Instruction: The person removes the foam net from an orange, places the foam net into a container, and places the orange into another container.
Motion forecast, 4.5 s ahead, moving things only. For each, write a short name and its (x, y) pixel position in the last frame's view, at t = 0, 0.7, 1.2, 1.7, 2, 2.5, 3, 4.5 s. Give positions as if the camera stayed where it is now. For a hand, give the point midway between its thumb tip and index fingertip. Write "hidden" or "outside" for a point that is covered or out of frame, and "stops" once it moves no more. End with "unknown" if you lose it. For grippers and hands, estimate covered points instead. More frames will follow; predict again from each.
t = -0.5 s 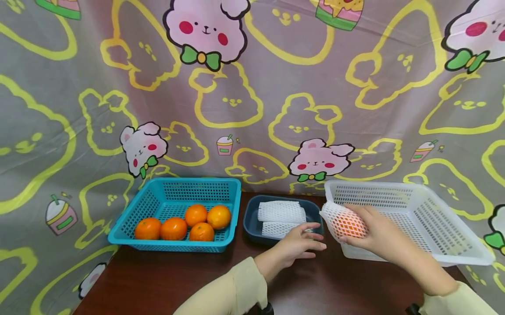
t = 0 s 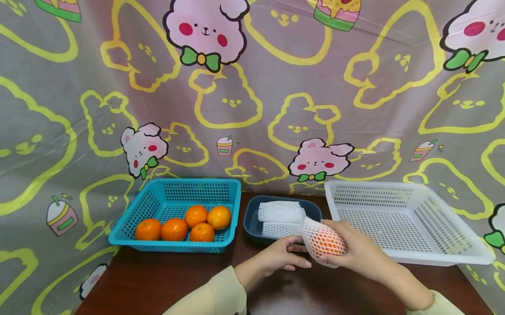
orange: (327, 243) (305, 262) (296, 266) (294, 269) (294, 271) (292, 270) (292, 270) (285, 271)
white foam net sleeve: (320, 240) (299, 257) (295, 261) (295, 265) (294, 267) (293, 266) (295, 267) (290, 265)
left hand: (310, 252) (294, 258) (292, 258) (293, 261) (290, 261) (288, 258) (294, 262) (290, 263)
right hand: (320, 241) (301, 257) (295, 259) (295, 260) (295, 263) (299, 259) (295, 266) (289, 271)

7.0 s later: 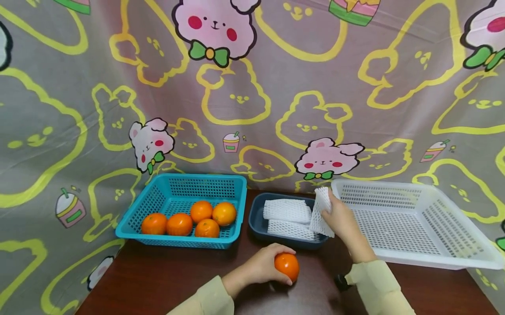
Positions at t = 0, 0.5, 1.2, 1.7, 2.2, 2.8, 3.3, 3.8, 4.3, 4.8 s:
orange: (286, 267) (287, 266) (287, 267) (286, 267) (285, 267) (285, 266) (284, 265) (275, 252) (251, 231) (228, 215)
white foam net sleeve: (321, 212) (318, 216) (313, 216) (313, 219) (308, 216) (310, 220) stops
left hand: (294, 269) (295, 269) (295, 269) (295, 269) (294, 269) (294, 269) (293, 265) (284, 247) (257, 225) (232, 207)
right hand: (329, 200) (319, 205) (315, 203) (313, 207) (309, 220) (312, 223) (313, 207) (304, 204) (282, 210) (250, 220)

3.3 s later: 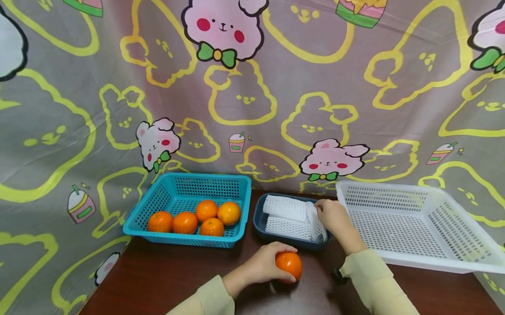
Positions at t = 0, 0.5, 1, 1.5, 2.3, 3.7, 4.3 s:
orange: (288, 265) (279, 252) (255, 230) (232, 214) (200, 195) (188, 205) (189, 205)
left hand: (296, 265) (288, 247) (261, 224) (236, 207) (202, 188) (187, 200) (186, 200)
right hand: (317, 208) (308, 204) (286, 210) (254, 219) (243, 222) stops

